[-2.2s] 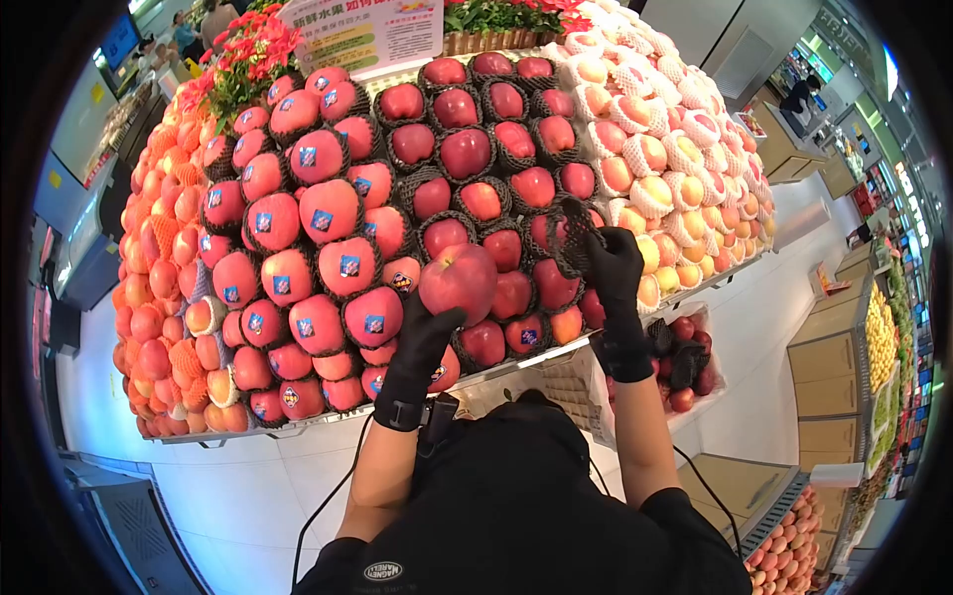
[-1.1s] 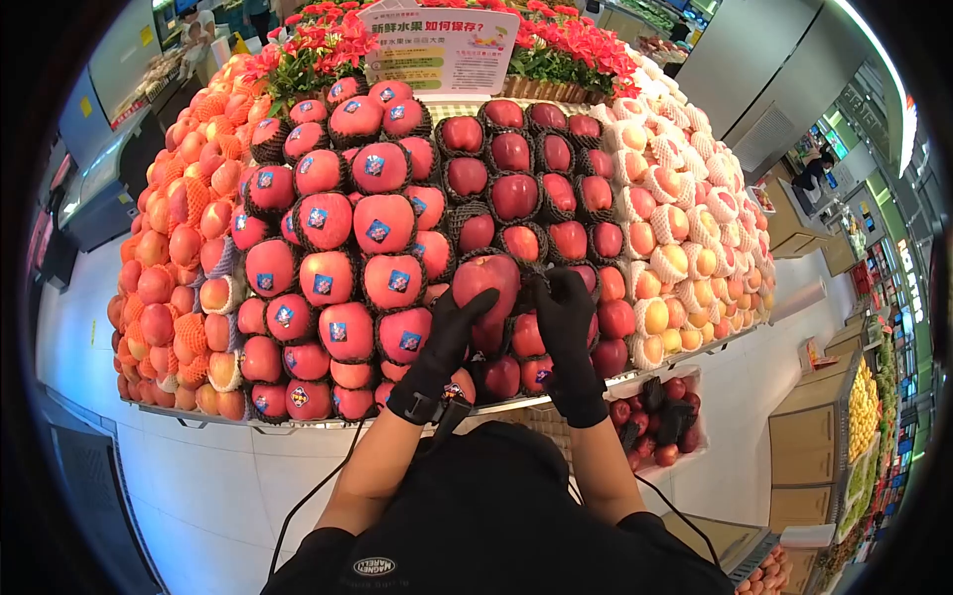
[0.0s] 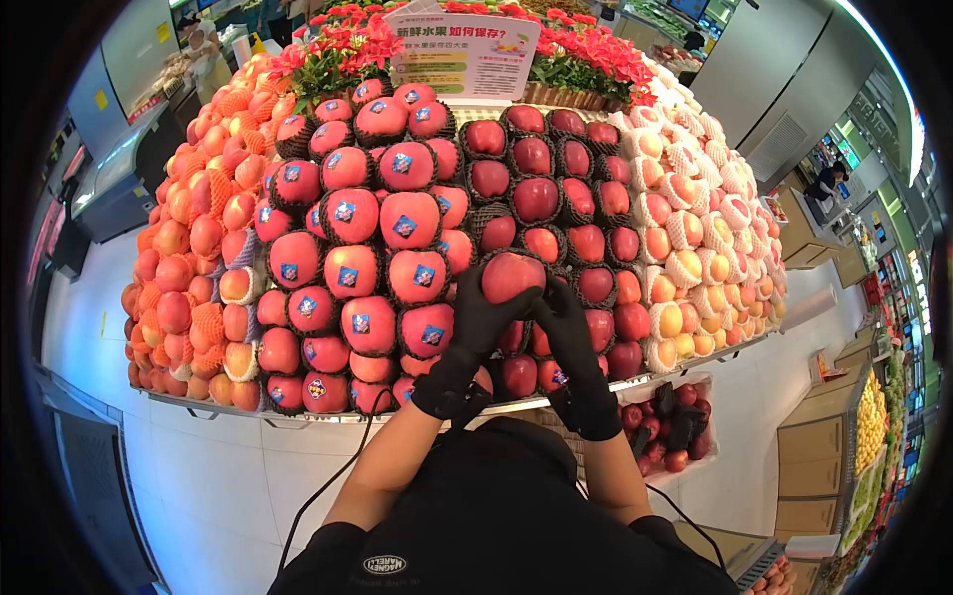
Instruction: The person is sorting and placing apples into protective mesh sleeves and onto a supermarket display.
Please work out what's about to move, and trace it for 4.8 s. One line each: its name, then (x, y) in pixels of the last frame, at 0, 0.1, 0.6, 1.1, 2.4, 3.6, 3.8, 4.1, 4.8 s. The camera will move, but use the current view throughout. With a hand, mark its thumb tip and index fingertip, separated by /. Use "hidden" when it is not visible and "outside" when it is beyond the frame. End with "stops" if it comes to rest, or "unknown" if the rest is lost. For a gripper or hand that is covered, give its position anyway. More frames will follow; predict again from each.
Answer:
dark red apple: (512, 281) (517, 280) (557, 281) (556, 282) (564, 296) (522, 287) (517, 289) (510, 288) (532, 306)
black mesh sleeve: (514, 262) (516, 262) (515, 275) (533, 270) (552, 279) (525, 265) (523, 267) (516, 270) (534, 317)
left hand: (538, 294)/(517, 262) (539, 291)/(520, 263) (520, 298)/(519, 272) (528, 309)/(533, 259) (522, 272)/(517, 266) (514, 296)/(523, 286) (518, 300)/(519, 281) (517, 301)/(507, 267) (544, 349)/(514, 267)
right hand: (533, 301)/(537, 277) (522, 305)/(532, 274) (571, 288)/(558, 277) (535, 297)/(572, 260) (558, 310)/(613, 254) (560, 296)/(568, 286) (560, 298)/(566, 287) (557, 302)/(561, 284) (553, 322)/(545, 270)

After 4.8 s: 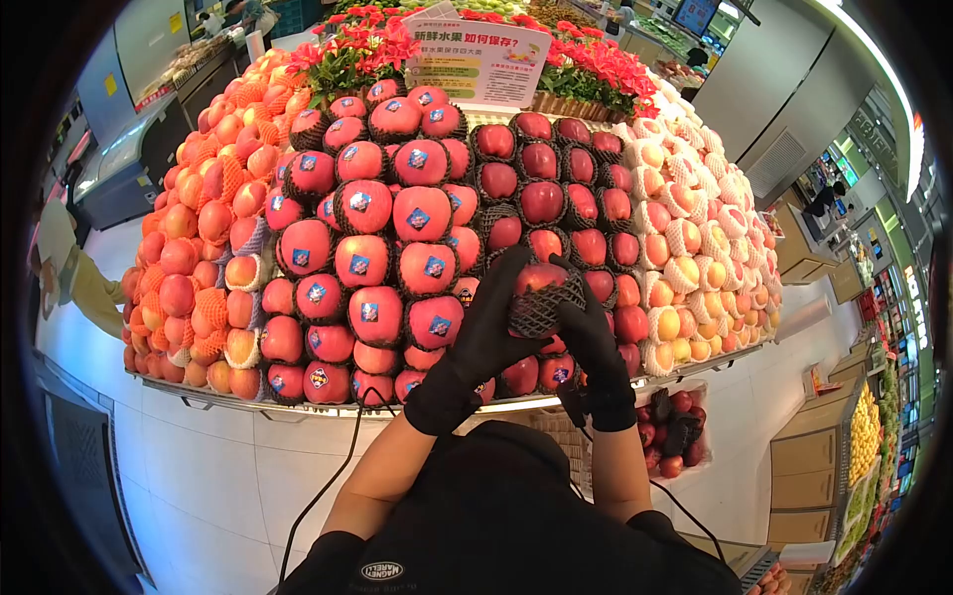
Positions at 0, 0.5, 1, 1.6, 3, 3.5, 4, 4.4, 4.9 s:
dark red apple: (542, 295) (542, 296) (519, 286) (576, 282) (598, 307) (602, 227) (566, 137) (525, 97) (483, 113)
black mesh sleeve: (543, 305) (540, 305) (528, 279) (566, 281) (593, 310) (594, 230) (559, 146) (519, 106) (481, 121)
left hand: (552, 337)/(526, 256) (560, 343)/(532, 263) (527, 284)/(528, 275) (571, 284)/(556, 256) (618, 300)/(610, 274) (537, 273)/(536, 263) (491, 250)/(496, 242) stops
right hand: (562, 309)/(555, 262) (571, 304)/(560, 267) (571, 303)/(579, 264) (592, 297)/(604, 258) (648, 310)/(641, 270) (618, 226)/(625, 197) (557, 127)/(570, 108) (507, 89)/(522, 73) (472, 100)/(488, 91)

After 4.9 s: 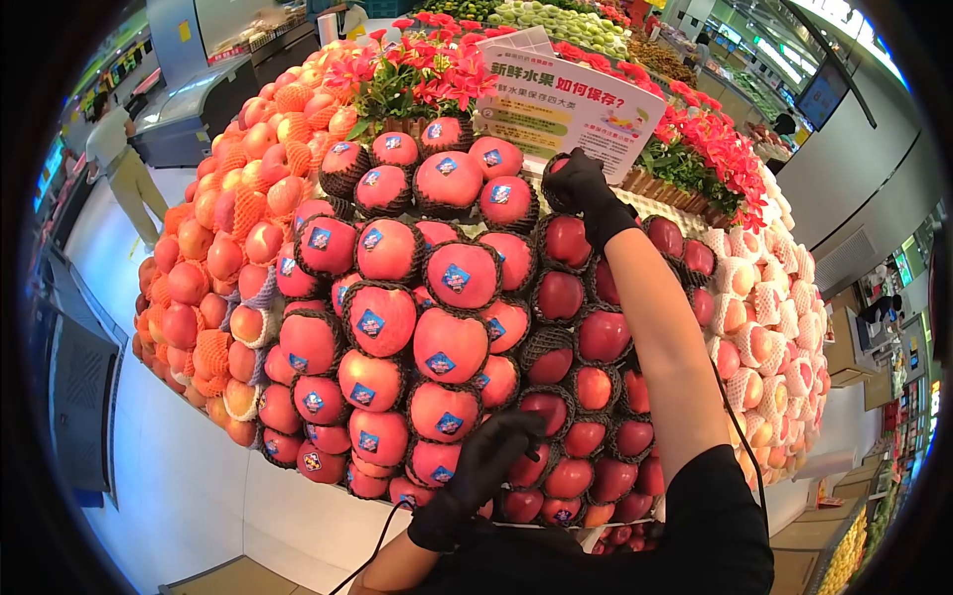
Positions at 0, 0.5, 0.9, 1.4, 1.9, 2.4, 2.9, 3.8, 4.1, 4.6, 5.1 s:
left hand: (523, 441)/(535, 423) (526, 440)/(538, 423) (515, 442)/(529, 437) (486, 444)/(481, 469) (506, 448)/(505, 475) (508, 465)/(497, 493) (530, 461)/(527, 481) (634, 504)/(622, 522) (612, 509)/(614, 511) (620, 534)/(618, 528) (617, 552)/(626, 546)
right hand: (552, 174)/(574, 161) (557, 193)/(555, 183) (596, 183)/(595, 188) (648, 339)/(644, 353) (644, 490)/(633, 496) (639, 524)/(630, 530) (642, 540)/(636, 540) (615, 571)/(613, 569) (629, 586)/(633, 586) (654, 587)/(661, 586) (638, 584)/(658, 579)

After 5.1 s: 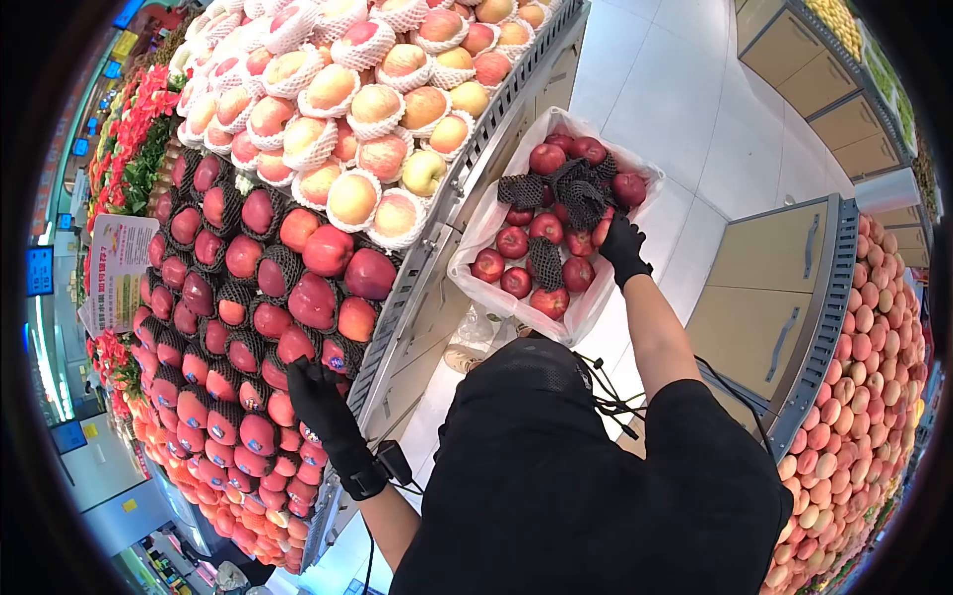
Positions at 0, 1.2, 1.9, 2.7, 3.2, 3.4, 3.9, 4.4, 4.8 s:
red-yellow apple: (605, 231) (366, 235) (272, 353) (252, 354) (256, 351) (255, 357) (259, 368) (257, 372) (261, 377)
left hand: (320, 369)/(314, 359) (276, 380)/(280, 365) (270, 390)/(264, 366) (249, 386)/(266, 358) (257, 391)/(239, 367) (246, 400)/(243, 375) (267, 415)/(229, 386) stops
right hand: (605, 246)/(617, 217) (350, 283)/(339, 213) (270, 399)/(227, 347) (244, 405)/(223, 348) (242, 395)/(228, 355) (240, 367)/(238, 346) (264, 408)/(227, 359) (260, 422)/(222, 366) (261, 428)/(221, 373)

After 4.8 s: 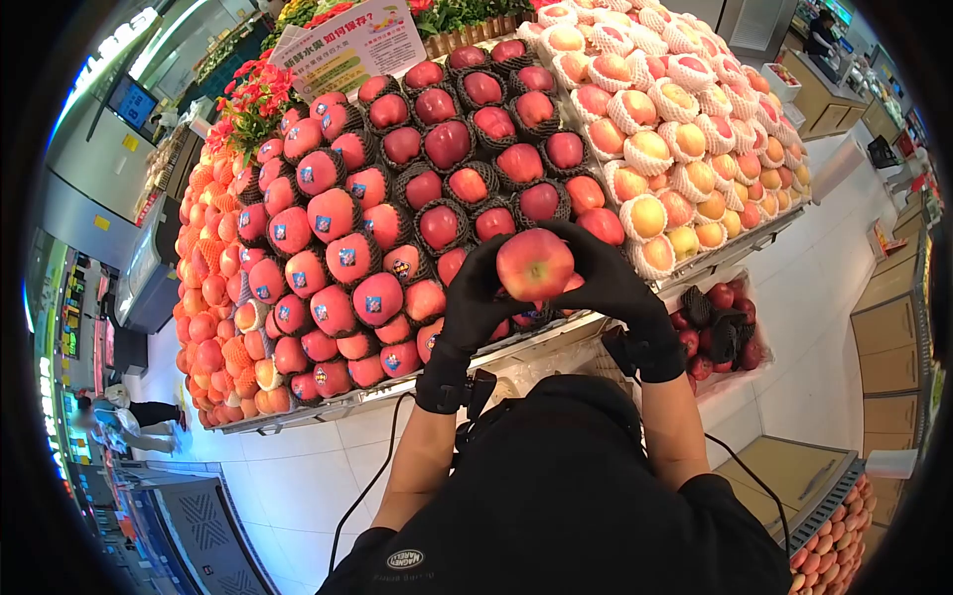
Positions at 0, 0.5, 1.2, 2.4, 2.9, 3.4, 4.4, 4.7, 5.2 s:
red-yellow apple: (535, 265) (525, 256) (535, 246) (526, 242) (510, 251) (472, 251) (475, 262) (482, 273) (491, 304)
left hand: (533, 304)/(509, 240) (509, 282)/(506, 249) (505, 273)/(494, 242) (550, 288)/(499, 230) (527, 272)/(484, 229) (510, 269)/(471, 242) (462, 279)/(492, 267) (467, 293)/(505, 281) (480, 321)/(504, 301)
right hand: (548, 304)/(545, 226) (560, 246)/(547, 221) (551, 268)/(550, 215) (533, 268)/(560, 230) (568, 256)/(567, 238) (568, 279)/(562, 270) (682, 349)/(678, 353) (690, 342)/(685, 345) (676, 328)/(680, 312)

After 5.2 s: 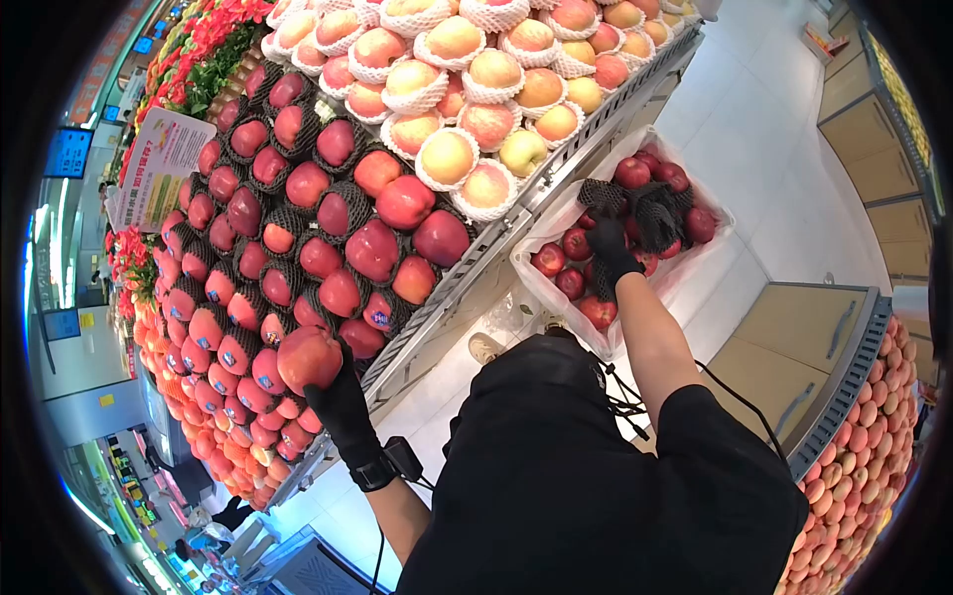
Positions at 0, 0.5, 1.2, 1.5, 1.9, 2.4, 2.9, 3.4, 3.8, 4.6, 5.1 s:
red-yellow apple: (310, 358) (317, 362) (286, 334) (283, 339) (262, 356) (264, 342) (250, 336) (250, 310) (243, 313) (234, 312) (244, 281)
black mesh sleeve: (602, 195) (607, 191) (608, 178) (533, 152) (414, 193) (297, 257) (261, 268) (237, 266) (237, 278) (235, 284) (247, 291)
left hand: (296, 388)/(332, 340) (304, 389)/(334, 343) (305, 347)/(298, 341) (296, 357)/(287, 345) (277, 373)/(258, 346) (271, 368)/(263, 339) (253, 362)/(251, 318) (249, 325)/(253, 297) (243, 320)/(242, 297) (234, 314)/(236, 297) (249, 303)/(248, 292)
right hand: (589, 235)/(588, 213) (601, 194)/(600, 200) (620, 170)/(623, 161) (552, 146)/(559, 141) (411, 178)/(422, 176) (277, 241)/(284, 229) (250, 267)/(250, 251) (242, 274)/(231, 260) (243, 276)/(233, 274) (254, 303)/(223, 280) (242, 299)/(246, 260)

